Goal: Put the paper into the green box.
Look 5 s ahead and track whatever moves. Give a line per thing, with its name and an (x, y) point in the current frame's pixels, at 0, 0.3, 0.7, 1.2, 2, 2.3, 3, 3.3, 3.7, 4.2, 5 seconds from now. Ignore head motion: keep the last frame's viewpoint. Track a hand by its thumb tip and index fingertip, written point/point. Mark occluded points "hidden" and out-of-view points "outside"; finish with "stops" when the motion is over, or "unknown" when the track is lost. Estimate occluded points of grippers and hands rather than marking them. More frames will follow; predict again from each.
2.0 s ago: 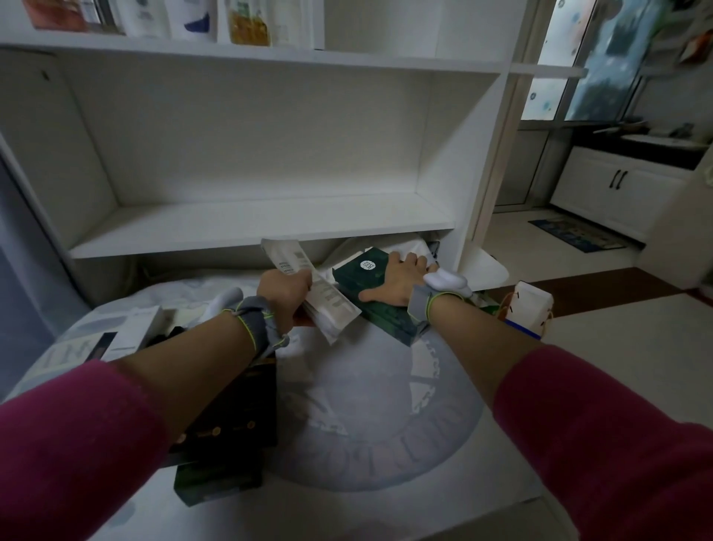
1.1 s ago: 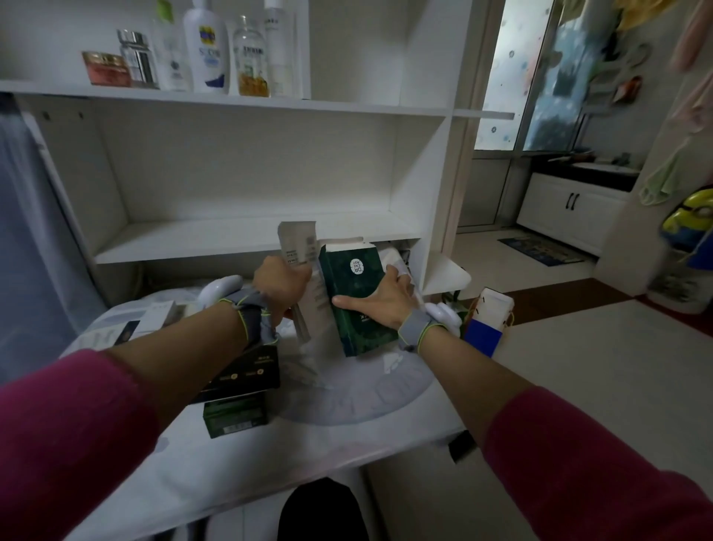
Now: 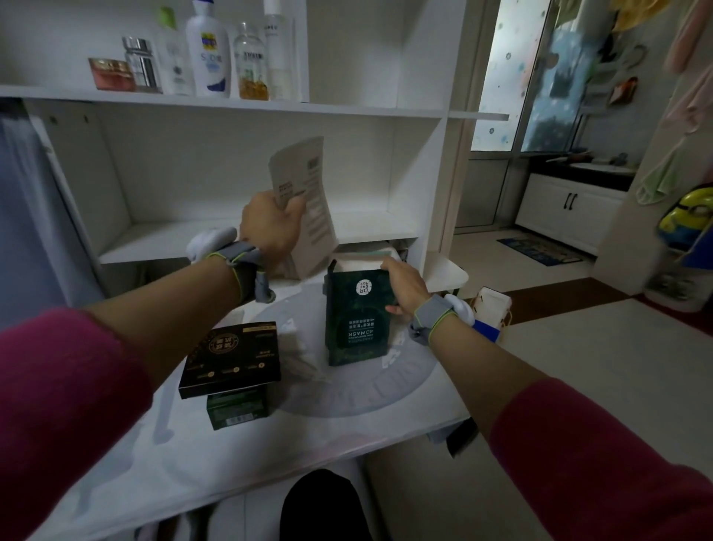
white paper mask sachets: (304, 209) (328, 196) (336, 207) (332, 206) (339, 214) (337, 213) (334, 213) (342, 210) (339, 216) (340, 220) (343, 225)
left hand: (296, 197)/(298, 211) (322, 197)/(329, 194) (334, 214)/(341, 213) (329, 216)/(333, 219) (334, 223)/(347, 222) (332, 219)/(344, 221) (347, 269)/(346, 246) (342, 258)/(342, 244) (333, 264)/(332, 245) (331, 266)/(331, 250) (338, 264)/(334, 250)
right hand: (380, 262)/(378, 272) (378, 262)/(378, 274) (385, 256)/(394, 261) (390, 263)/(380, 260) (381, 269)/(369, 261) (371, 280)/(366, 272) (351, 257)/(353, 262) (355, 260)/(357, 261) (363, 264)/(362, 261) (374, 258)/(372, 258) (379, 264)/(370, 252)

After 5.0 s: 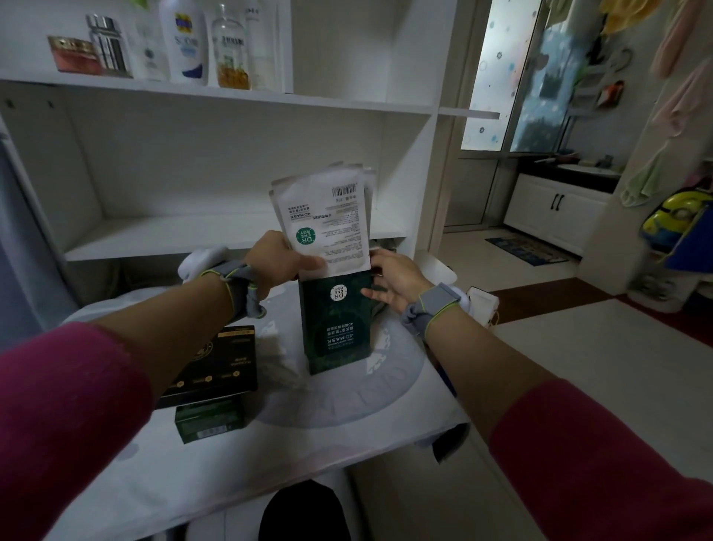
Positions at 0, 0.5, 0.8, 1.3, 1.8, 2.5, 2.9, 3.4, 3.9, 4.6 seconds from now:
white paper mask sachets: (326, 224) (326, 223) (329, 226) (332, 235) (336, 256) (336, 270) stops
left hand: (321, 266)/(316, 250) (323, 263)/(312, 253) (321, 267)/(312, 253) (323, 270)/(314, 255) (315, 245)/(313, 258) (313, 260)/(313, 273) (314, 272)/(314, 276) (318, 274)/(313, 279) (305, 276)/(302, 275) (307, 278)/(303, 263)
right hand: (365, 265)/(356, 253) (366, 266)/(356, 258) (360, 268)/(355, 262) (365, 270)/(356, 261) (373, 240)/(358, 259) (355, 264)/(351, 262) (344, 260)/(352, 265) (346, 268)/(356, 266) (361, 255)/(360, 261) (359, 268)/(358, 262)

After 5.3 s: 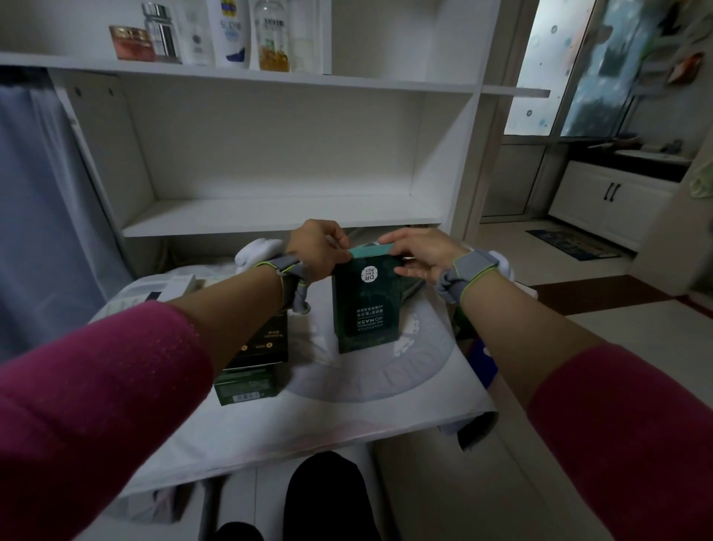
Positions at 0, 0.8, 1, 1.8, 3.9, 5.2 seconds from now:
dark green mask box: (368, 301) (366, 300) (364, 297) (341, 270) (359, 281) (356, 280)
pair of dark green mask boxes: (410, 290) (410, 290) (410, 290) (410, 290) (374, 304) (361, 225)
left hand: (348, 257)/(347, 251) (340, 277)/(339, 254) (340, 270)/(329, 253) (319, 240)/(316, 263) (339, 262)/(335, 272) (342, 280)/(350, 256)
right hand: (390, 254)/(380, 243) (383, 262)/(377, 250) (380, 256)/(385, 242) (363, 228)/(366, 233) (361, 250)/(369, 260) (373, 292)/(363, 263)

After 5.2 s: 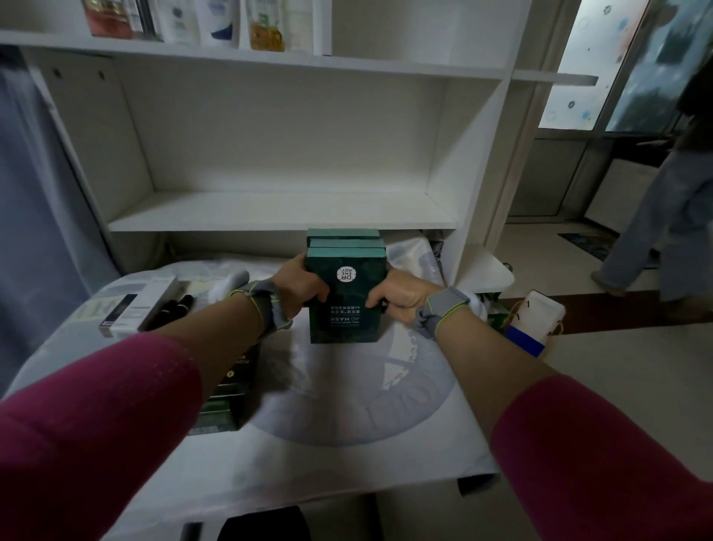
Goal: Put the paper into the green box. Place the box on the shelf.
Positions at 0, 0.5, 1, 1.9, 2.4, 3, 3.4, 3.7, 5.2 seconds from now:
dark green mask box: (345, 297) (346, 286) (314, 214) (232, 190) (204, 189) (190, 186) (181, 185) (180, 188) (154, 180)
pair of dark green mask boxes: (345, 239) (345, 223) (297, 224) (210, 227) (183, 218) (172, 210) (166, 209) (165, 211) (139, 206)
left hand: (324, 299)/(339, 270) (314, 291)/(330, 259) (287, 207)/(290, 184) (203, 176)/(206, 190) (181, 181)/(179, 192) (165, 178)/(166, 190) (153, 178)/(161, 189) (147, 177)/(155, 190) (115, 188)/(120, 196)
right hand: (365, 310)/(359, 275) (360, 302)/(360, 268) (329, 219)/(331, 221) (244, 173)/(237, 195) (221, 166)/(221, 194) (205, 179)/(214, 190) (201, 180)/(211, 192) (197, 183)/(205, 197) (166, 190)/(163, 195)

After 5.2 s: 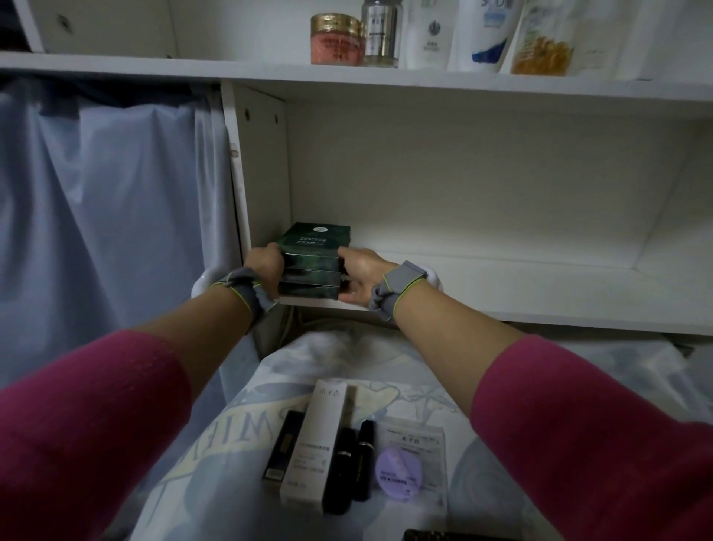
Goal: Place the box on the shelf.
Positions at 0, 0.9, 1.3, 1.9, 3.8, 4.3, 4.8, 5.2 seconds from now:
black box with gold print: (457, 535) (457, 535) (457, 535) (457, 535) (346, 475) (369, 445) (371, 353) (362, 299)
small green box with barcode: outside outside outside outside outside (516, 467) (498, 368) (461, 304)
left hand: (277, 251)/(274, 259) (317, 267)/(304, 259) unknown
right hand: (330, 254)/(321, 260) (378, 244)/(380, 252) (422, 303)/(433, 307) outside/(514, 528) (461, 521)/(517, 442) (471, 440)/(539, 369) (457, 345)/(517, 299) (427, 286)/(475, 259)

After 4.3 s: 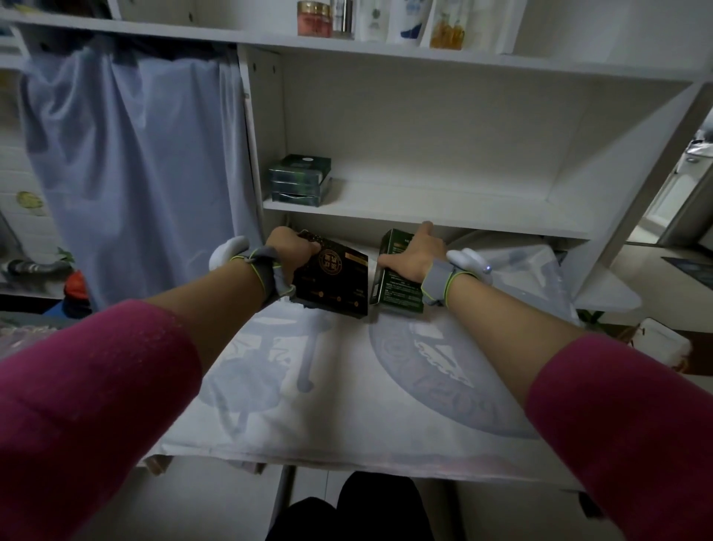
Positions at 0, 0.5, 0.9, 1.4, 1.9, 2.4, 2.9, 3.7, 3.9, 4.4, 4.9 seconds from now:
black box with gold print: (330, 274) (334, 224) (332, 198) (327, 181) (333, 186) (342, 192) stops
small green box with barcode: (401, 273) (400, 229) (389, 200) (372, 194) (377, 199) (380, 201) (382, 199) (382, 196) (383, 197) (382, 191) (382, 184)
left hand: (318, 245)/(308, 247) (323, 197)/(311, 204) (322, 174)/(306, 177) (321, 163)/(303, 160) (330, 173)/(310, 174) (337, 180)/(335, 198) (336, 197)/(336, 207) (339, 199)/(336, 210) (338, 196)/(337, 206) (336, 182)/(337, 194) (327, 206)/(324, 212)
right hand: (378, 258)/(423, 231) (378, 215)/(419, 195) (369, 189)/(403, 175) (359, 177)/(391, 165) (361, 181)/(390, 172) (367, 182)/(394, 180) (375, 182)/(387, 193) (374, 181)/(387, 195) (375, 179)/(392, 186) (381, 173)/(396, 181) (365, 202)/(378, 213)

